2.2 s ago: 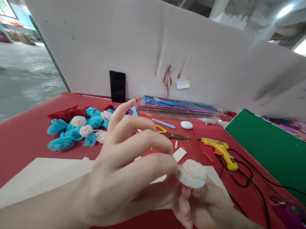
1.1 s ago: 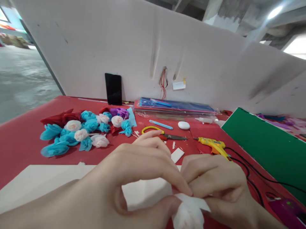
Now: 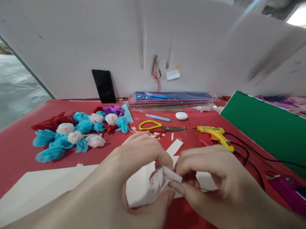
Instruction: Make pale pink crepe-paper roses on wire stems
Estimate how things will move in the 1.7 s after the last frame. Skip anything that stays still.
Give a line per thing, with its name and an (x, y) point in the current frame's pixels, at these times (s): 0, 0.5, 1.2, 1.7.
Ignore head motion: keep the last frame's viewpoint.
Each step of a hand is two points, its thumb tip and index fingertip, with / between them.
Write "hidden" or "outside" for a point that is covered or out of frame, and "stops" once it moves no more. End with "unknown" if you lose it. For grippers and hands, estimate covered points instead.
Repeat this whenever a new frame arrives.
left hand: (156, 177)/(170, 177) (154, 177)/(165, 188) (148, 170)/(159, 185) (153, 172)/(169, 185)
right hand: (169, 175)/(180, 198) (164, 182)/(180, 208) (164, 189)/(167, 201) (166, 190)/(177, 202)

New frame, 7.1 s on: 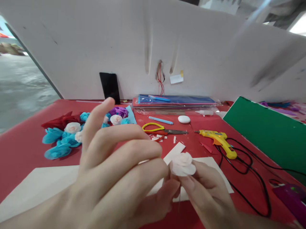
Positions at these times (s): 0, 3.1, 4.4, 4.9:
pale pink crepe-paper rose on wire stem: (182, 165) (172, 200) (171, 161) (170, 160)
right hand: (164, 172)/(175, 204) (186, 172)/(177, 192) (168, 167)/(192, 195) (167, 166)/(186, 194)

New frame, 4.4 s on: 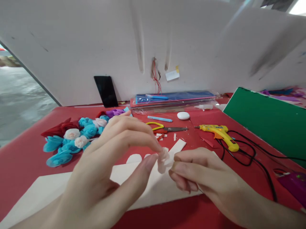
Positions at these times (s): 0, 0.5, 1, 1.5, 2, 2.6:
pale pink crepe-paper rose on wire stem: (164, 160) (164, 160) (164, 155) stops
left hand: (169, 177)/(170, 158) (143, 147)/(161, 156) (143, 152)/(166, 160) (151, 149)/(154, 160) (157, 156)/(158, 161) (150, 150)/(148, 158)
right hand: (161, 167)/(188, 193) (160, 166)/(182, 193) (169, 162)/(187, 189) (163, 157)/(184, 192) (155, 163)/(172, 195) (157, 163)/(170, 195)

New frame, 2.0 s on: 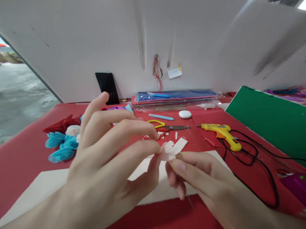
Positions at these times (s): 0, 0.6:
left hand: (161, 153)/(162, 158) (154, 147)/(152, 155)

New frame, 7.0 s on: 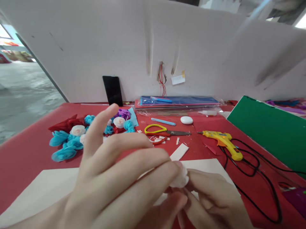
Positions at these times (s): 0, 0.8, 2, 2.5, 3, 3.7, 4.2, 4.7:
pale pink crepe-paper rose on wire stem: (179, 176) (191, 183) (189, 169) (186, 168) (185, 166) (189, 161) (185, 153) (177, 164)
left hand: (167, 171)/(174, 175) (173, 167)/(169, 193) (168, 157)/(175, 168) (167, 159)/(173, 170) (187, 179)/(179, 168) (177, 155)/(174, 154) (183, 158)/(186, 157) (190, 174)/(185, 184)
right hand: (165, 185)/(163, 203) (185, 184)/(167, 184) (186, 165)/(172, 171) (186, 168)/(170, 170) (183, 166)/(169, 169) (182, 167)/(168, 175) (178, 161)/(173, 186) (177, 178)/(186, 199)

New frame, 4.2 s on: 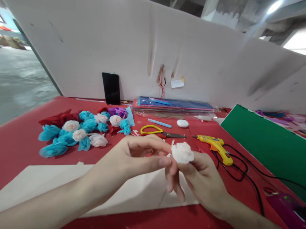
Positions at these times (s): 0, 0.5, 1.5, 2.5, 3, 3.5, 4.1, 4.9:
pale pink crepe-paper rose on wire stem: (182, 153) (174, 164) (173, 172) (177, 169) (182, 171) (165, 142) (164, 151) (178, 171)
pale pink crepe-paper petal: hidden hidden hidden hidden hidden (144, 161) (152, 148) (162, 155)
left hand: (181, 158)/(183, 157) (187, 173)/(180, 183) (185, 180)/(178, 176) (181, 171)/(185, 178) (161, 147)/(170, 141) (149, 160)/(148, 154) (152, 145)/(149, 146) (163, 157)/(165, 162)
right hand: (175, 161)/(169, 185) (173, 177)/(180, 199) (168, 186)/(150, 221) (168, 166)/(170, 197) (173, 161)/(163, 175) (160, 148)/(159, 162) (155, 154)/(152, 171) (163, 166)/(153, 174)

